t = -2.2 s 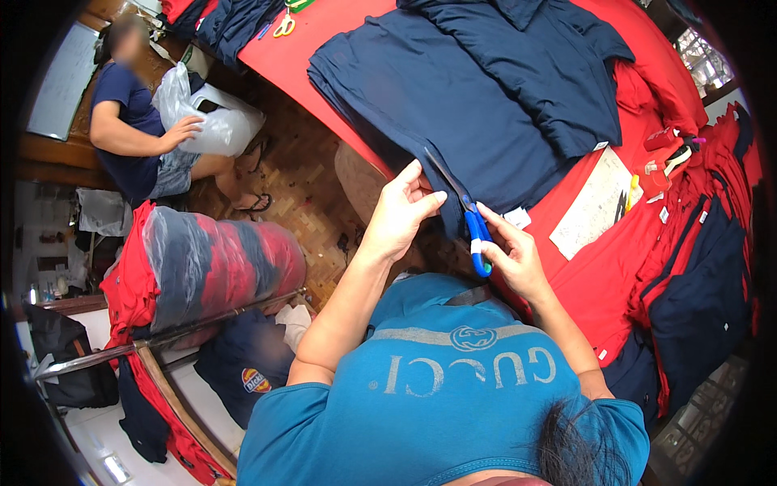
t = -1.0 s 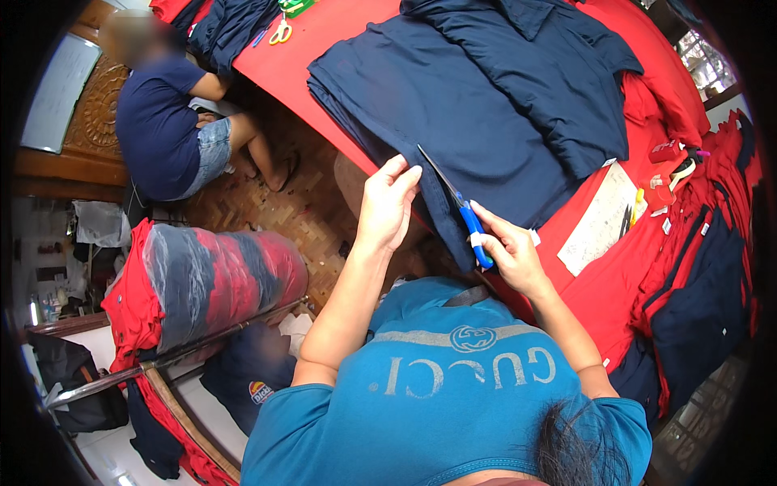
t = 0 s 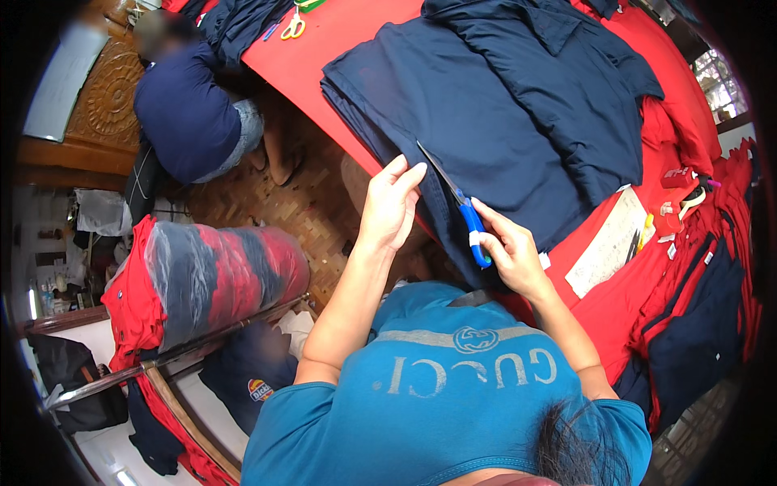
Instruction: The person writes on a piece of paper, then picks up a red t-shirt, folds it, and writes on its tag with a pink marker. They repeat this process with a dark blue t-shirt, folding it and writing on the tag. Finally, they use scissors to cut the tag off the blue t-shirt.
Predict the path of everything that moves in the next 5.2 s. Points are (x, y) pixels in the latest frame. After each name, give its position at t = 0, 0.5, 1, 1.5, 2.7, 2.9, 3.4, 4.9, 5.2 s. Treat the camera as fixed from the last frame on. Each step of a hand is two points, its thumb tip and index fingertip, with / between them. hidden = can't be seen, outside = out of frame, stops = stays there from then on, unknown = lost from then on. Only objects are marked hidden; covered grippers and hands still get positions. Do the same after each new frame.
blue-handled scissors: (463, 202) (454, 190) (457, 191) (450, 179) (452, 124) (452, 139) (414, 107) (412, 97) (410, 93)
navy blue shirt: (461, 124) (459, 119) (459, 118) (460, 109) (465, 131) (472, 126) (469, 92) (468, 77) (466, 74)
left hand: (428, 177)/(428, 145) (432, 181)/(422, 138) (425, 172)/(419, 136) (414, 150)/(414, 123) (436, 179)/(437, 165) (400, 140)/(406, 138) (359, 83)/(358, 80) (354, 67)/(361, 62) (364, 64)/(373, 57)
right hand: (476, 240)/(476, 201) (466, 233)/(471, 187) (472, 229)/(468, 198) (467, 214)/(463, 179) (446, 171)/(464, 127) (453, 179)/(465, 138) (424, 142)/(431, 106) (426, 133)/(431, 91) (423, 133)/(427, 91)

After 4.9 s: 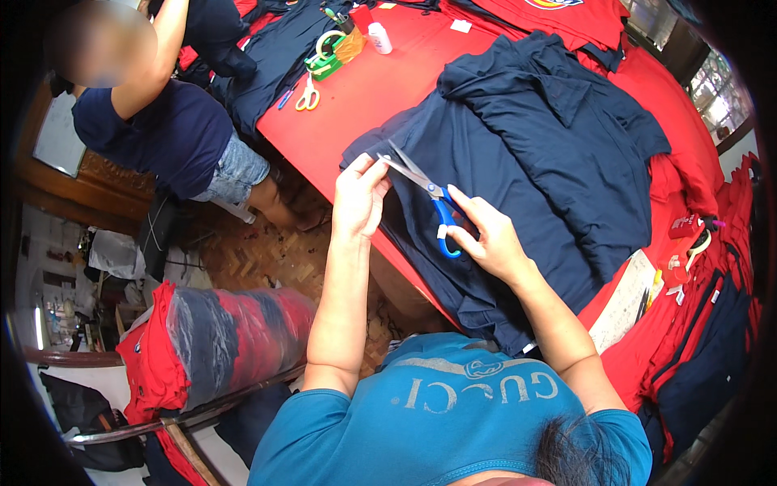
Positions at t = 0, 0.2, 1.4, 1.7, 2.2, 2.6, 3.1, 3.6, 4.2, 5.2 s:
blue-handled scissors: (436, 193) (434, 189) (438, 197) (438, 190) (465, 198) (559, 267) (490, 326) (651, 128) (571, 313) (529, 347)
navy blue shirt: (492, 177) (491, 177) (491, 179) (490, 179) (494, 183) (482, 220) (488, 243) (549, 167) (569, 172) (569, 172)
navy blue shirt: hidden hidden hidden hidden hidden hidden hidden (503, 320) (503, 320) (528, 289)
left hand: (377, 160)/(384, 155) (388, 159)/(396, 151) (398, 167)/(399, 148) (406, 173)/(406, 153) (392, 166)/(391, 147) (379, 168)/(366, 149) (410, 342)/(405, 334) (458, 340)/(448, 330) (479, 324)/(479, 332) (512, 328)/(517, 311)
right hand: (450, 230)/(454, 186) (447, 230)/(450, 186) (455, 234)/(455, 194) (450, 227)/(452, 189) (489, 229)/(470, 209) (552, 317)/(561, 266) (503, 359)/(499, 320) (642, 144)/(651, 119) (566, 346)/(574, 311) (532, 380)/(543, 348)

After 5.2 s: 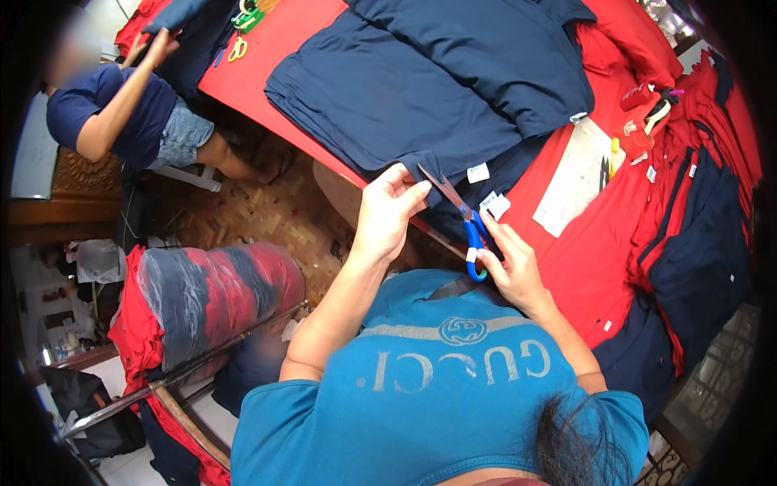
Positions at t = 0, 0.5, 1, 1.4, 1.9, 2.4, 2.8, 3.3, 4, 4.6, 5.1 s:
blue-handled scissors: (466, 214) (465, 214) (461, 211) (455, 204) (440, 186) (425, 174) (414, 165) (402, 155) (411, 154) (409, 158) (394, 149)
navy blue shirt: (401, 107) (397, 101) (400, 100) (399, 100) (392, 97) (384, 92) (372, 84) (364, 78) stops
left hand: (428, 181)/(432, 165) (436, 189)/(436, 164) (431, 189)/(429, 173) (418, 179)/(414, 159) (408, 166)/(406, 146) (390, 155)/(390, 139) (377, 148)/(372, 123) (367, 137)/(364, 114) (361, 131)/(363, 117) (370, 135)/(368, 116) (354, 128)/(349, 106)
right hand: (480, 254)/(483, 213) (482, 251)/(478, 216) (479, 249)/(474, 211) (473, 240)/(467, 204) (463, 223)/(455, 188) (452, 208)/(443, 177) (436, 197)/(430, 166) (421, 187)/(417, 155) (430, 191)/(428, 148) (432, 191)/(424, 163) (417, 179)/(410, 148)

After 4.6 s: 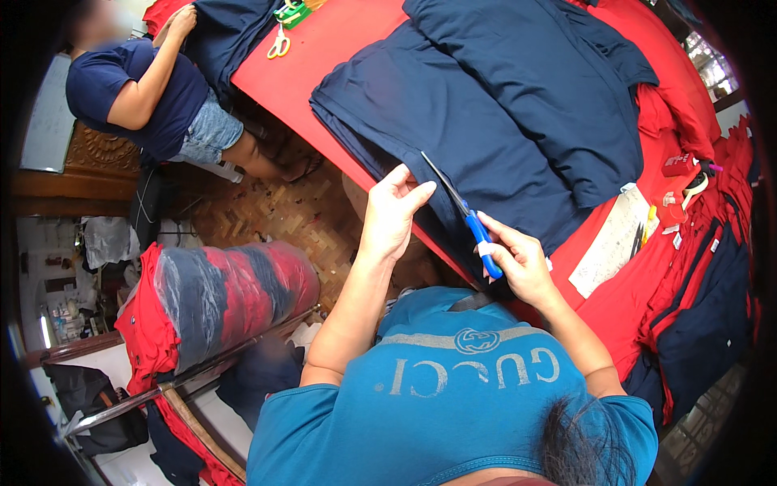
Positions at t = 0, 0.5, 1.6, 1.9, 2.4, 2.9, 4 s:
blue-handled scissors: (466, 211) (454, 201) (426, 164) (426, 165) (432, 131) (454, 142) (644, 74)
navy blue shirt: (449, 131) (446, 127) (445, 119) (440, 118) (453, 117) (430, 127) (535, 114)
left hand: (435, 186)/(432, 163) (417, 175)/(412, 146) (401, 152)/(401, 129) (387, 140)/(384, 121) (400, 155)/(396, 136) (296, 85)/(300, 86) (439, 264)/(431, 256)
right hand: (485, 251)/(480, 217) (474, 238)/(469, 202) (444, 199)/(442, 166) (445, 196)/(442, 168) (433, 169)/(438, 135) (466, 181)/(463, 147) (624, 82)/(629, 68)

